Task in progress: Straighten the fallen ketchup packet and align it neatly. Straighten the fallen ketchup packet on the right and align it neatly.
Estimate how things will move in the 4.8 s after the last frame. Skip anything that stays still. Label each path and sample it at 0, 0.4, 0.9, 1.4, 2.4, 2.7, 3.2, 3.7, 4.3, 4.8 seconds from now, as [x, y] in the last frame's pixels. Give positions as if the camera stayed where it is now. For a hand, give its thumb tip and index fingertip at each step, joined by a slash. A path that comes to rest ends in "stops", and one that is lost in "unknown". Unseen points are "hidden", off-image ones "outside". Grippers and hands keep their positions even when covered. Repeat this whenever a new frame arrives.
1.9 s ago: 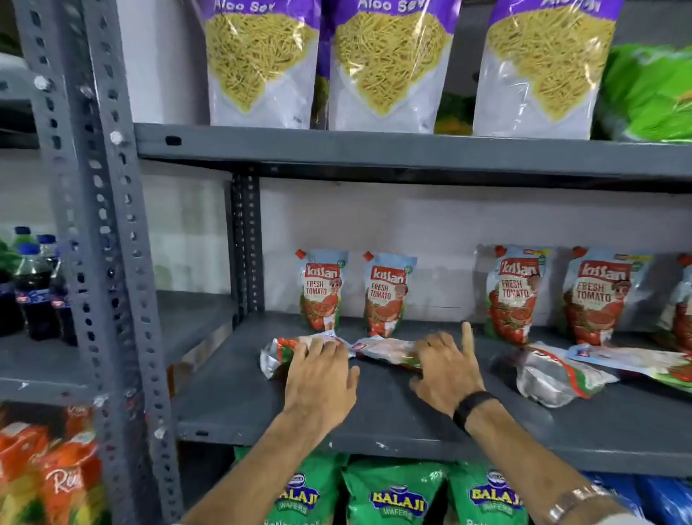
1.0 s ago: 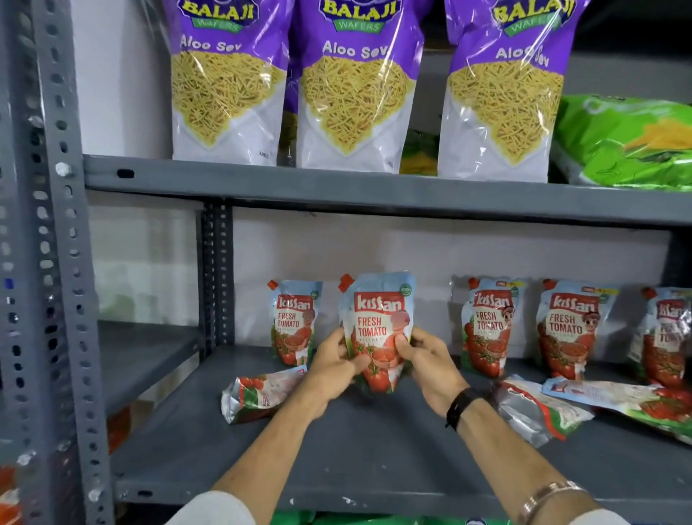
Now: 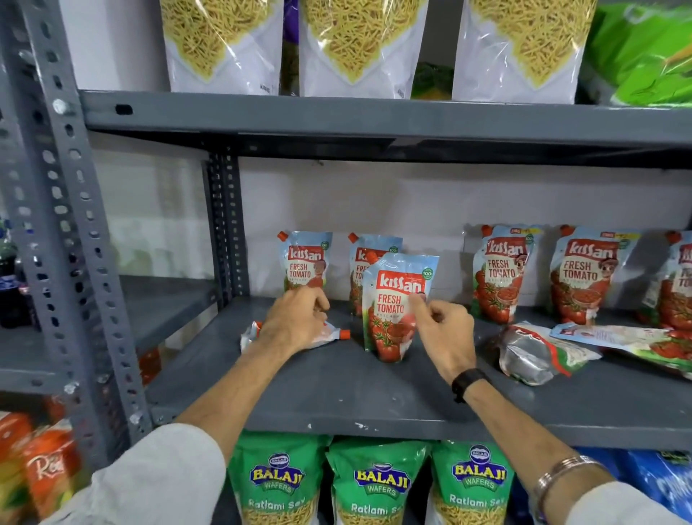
small Kissan ketchup pouch: [292, 337] [298, 329] [293, 275] [289, 273] [295, 304] [294, 306] [289, 304] stops
large Kissan ketchup pouch: [541, 353] [541, 353] [541, 353] [541, 353] [541, 353] [541, 353] [541, 353] [552, 351] [500, 335] [489, 321]
left hand: [325, 323]/[324, 312] [292, 340]/[289, 325] [273, 274]/[286, 273] [293, 319]/[282, 277] [295, 345]/[280, 304] [296, 349]/[279, 311] [353, 369]/[336, 373] [587, 343]/[570, 336] [558, 339]/[546, 325] [499, 294]/[504, 300]
right hand: [404, 297]/[416, 329] [335, 344]/[332, 351] [296, 302]/[290, 303] [302, 298]/[301, 288] [309, 328]/[303, 313] [308, 335]/[302, 316] [361, 341]/[365, 353] [593, 326]/[593, 332] [613, 364]/[615, 373] [556, 307]/[528, 320]

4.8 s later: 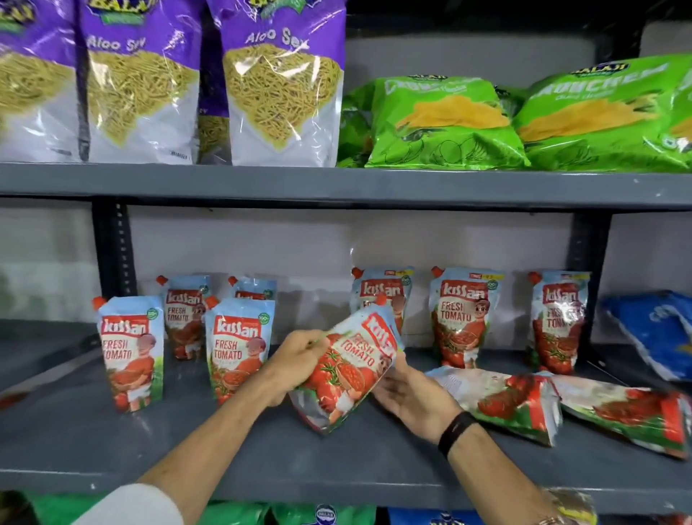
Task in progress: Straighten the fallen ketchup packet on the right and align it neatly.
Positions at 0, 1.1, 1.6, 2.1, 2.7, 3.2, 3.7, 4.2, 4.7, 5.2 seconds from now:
large Kissan ketchup pouch: [346, 366] [380, 334] [385, 345] stops
large Kissan ketchup pouch: [500, 398] [500, 398] [500, 398] [500, 398] [504, 401] [517, 394] [495, 354] [508, 343] [505, 331] [505, 348]
left hand: [327, 339]/[338, 345] [376, 382]/[361, 330] [379, 377]/[367, 341] [350, 314]/[357, 326] [342, 327]/[337, 333] [441, 434]/[445, 436] [457, 356]/[458, 355] [464, 322]/[467, 324] [456, 303]/[463, 304] [454, 329]/[453, 328]
right hand: [392, 351]/[372, 365] [415, 300]/[408, 306] [406, 373]/[396, 357] [412, 391]/[406, 391] [429, 404]/[423, 387] [469, 389]/[465, 379] [523, 318]/[516, 333] [541, 334]/[532, 329] [537, 327]/[531, 322] [537, 355]/[524, 338]

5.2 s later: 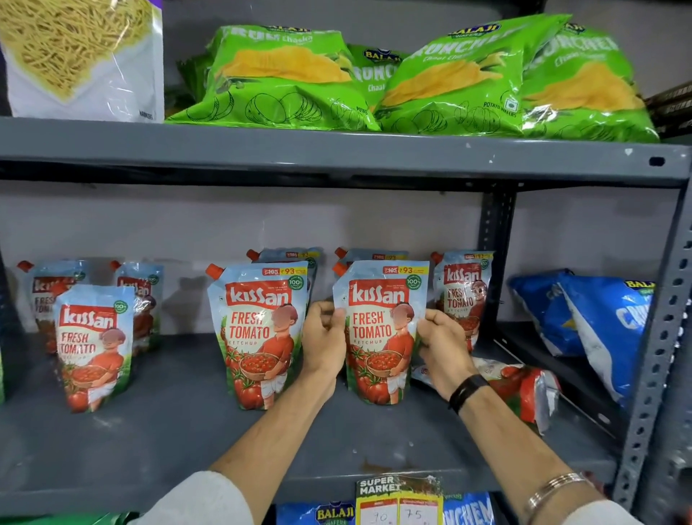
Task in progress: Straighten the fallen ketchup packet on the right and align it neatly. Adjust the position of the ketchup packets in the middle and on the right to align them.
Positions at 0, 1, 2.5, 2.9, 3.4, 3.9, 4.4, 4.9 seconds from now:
large Kissan ketchup pouch: [508, 388] [523, 373] [492, 331] [499, 331] stops
left hand: [336, 312]/[338, 311] [423, 385]/[435, 386] [455, 321]/[459, 343] [464, 324]/[467, 340] [411, 344]/[398, 348] [374, 394]/[354, 353] [376, 394]/[357, 352] [249, 380]/[208, 356]
right hand: [420, 336]/[409, 319] [464, 353]/[467, 349] [537, 315]/[523, 310] [538, 323]/[528, 312] [509, 318]/[514, 317] [384, 390]/[391, 359] [390, 384]/[409, 355] [273, 393]/[300, 355]

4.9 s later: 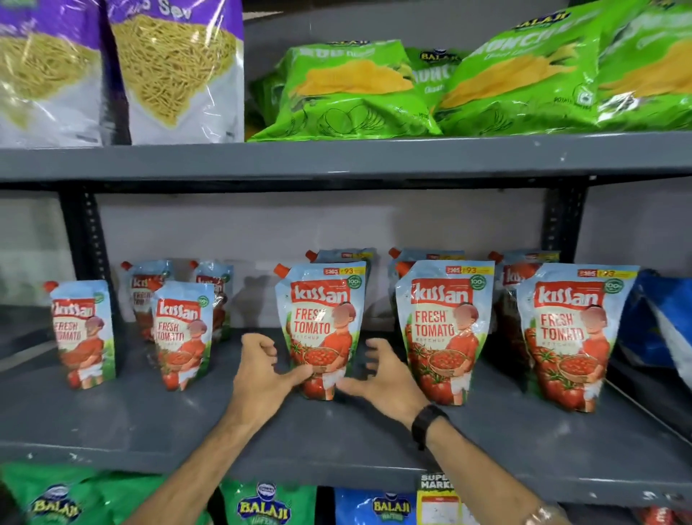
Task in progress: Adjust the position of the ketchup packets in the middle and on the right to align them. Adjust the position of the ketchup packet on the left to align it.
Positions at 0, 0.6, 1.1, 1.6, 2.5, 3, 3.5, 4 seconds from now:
small Kissan ketchup pouch: [182, 334] [182, 334] [182, 334] [182, 334] [190, 334] [166, 335] stops
large Kissan ketchup pouch: [321, 329] [330, 331] [339, 330] stops
left hand: [312, 372]/[276, 347] [318, 388]/[307, 348] [332, 385]/[317, 345] [233, 363]/[221, 371] [164, 377]/[164, 347] [120, 372]/[124, 353] [63, 381]/[71, 350] [74, 373]/[78, 353]
right hand: [335, 385]/[358, 350] [334, 380]/[343, 354] [346, 380]/[352, 354] [285, 377]/[305, 393] [174, 370]/[185, 349] [150, 363]/[180, 356] [68, 376]/[98, 351] [81, 373]/[105, 353]

